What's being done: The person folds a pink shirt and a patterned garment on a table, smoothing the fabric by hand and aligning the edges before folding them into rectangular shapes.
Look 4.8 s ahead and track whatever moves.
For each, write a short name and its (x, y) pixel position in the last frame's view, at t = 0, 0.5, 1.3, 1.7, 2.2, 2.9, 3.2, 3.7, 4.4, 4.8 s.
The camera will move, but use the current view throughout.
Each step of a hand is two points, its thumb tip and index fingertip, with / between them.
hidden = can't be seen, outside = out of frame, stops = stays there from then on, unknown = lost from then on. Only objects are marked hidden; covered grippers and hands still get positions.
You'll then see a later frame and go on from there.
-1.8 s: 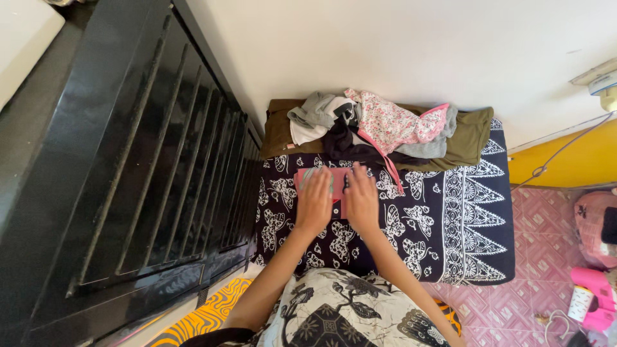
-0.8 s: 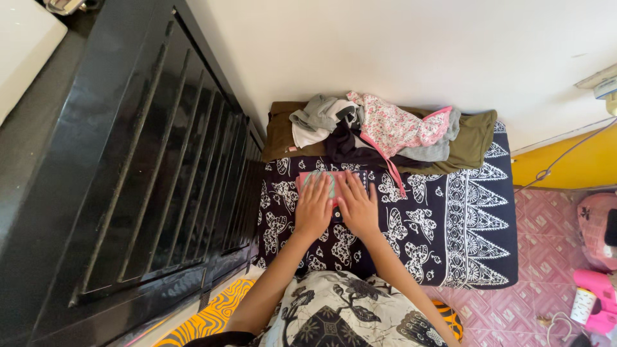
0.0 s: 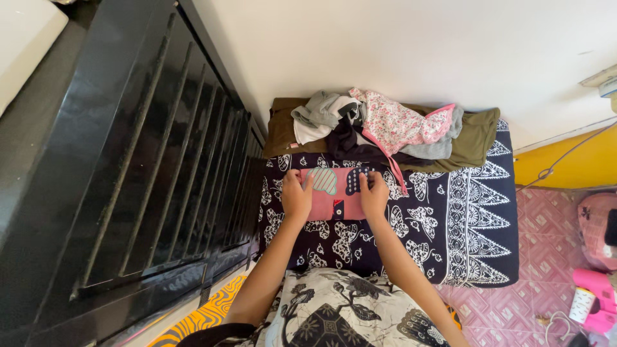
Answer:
left hand: (312, 176)/(301, 176) (305, 176)/(295, 172) (306, 190)/(296, 169) (326, 200)/(318, 177) (308, 178)/(302, 182) (307, 170)/(289, 162) (304, 169)/(287, 160) (323, 195)/(321, 172) (296, 194)/(295, 176) (300, 201)/(302, 191)
right hand: (361, 175)/(367, 175) (361, 175)/(367, 164) (364, 190)/(372, 171) (339, 201)/(342, 178) (361, 178)/(366, 178) (363, 173)/(367, 175) (366, 171)/(371, 167) (344, 191)/(346, 169) (321, 223)/(319, 197) (345, 204)/(343, 191)

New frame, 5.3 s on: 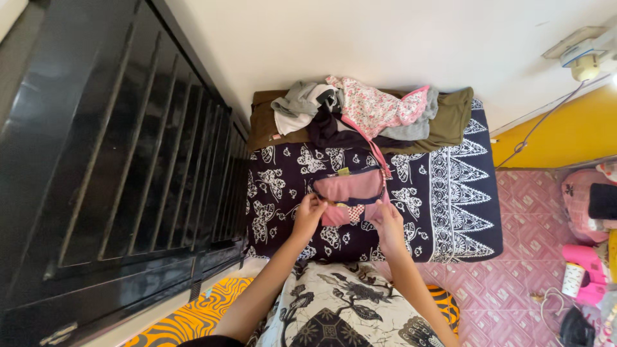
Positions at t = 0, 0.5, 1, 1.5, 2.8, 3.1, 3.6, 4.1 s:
pink shirt with patterned patches: (348, 197) (363, 207) (373, 203) (363, 204) (374, 206) stops
left hand: (327, 202)/(319, 194) (333, 206)/(329, 207) (332, 191)/(326, 196) (341, 192)/(334, 181) (369, 210)/(361, 184) (340, 188)/(330, 169) (364, 208)/(353, 183) (365, 203)/(357, 181)
right hand: (380, 201)/(378, 199) (388, 211)/(393, 202) (351, 217)/(342, 199) (374, 196)/(373, 177) (377, 201)/(375, 177) (391, 188)/(388, 169) (378, 206)/(375, 182) (383, 203)/(382, 179)

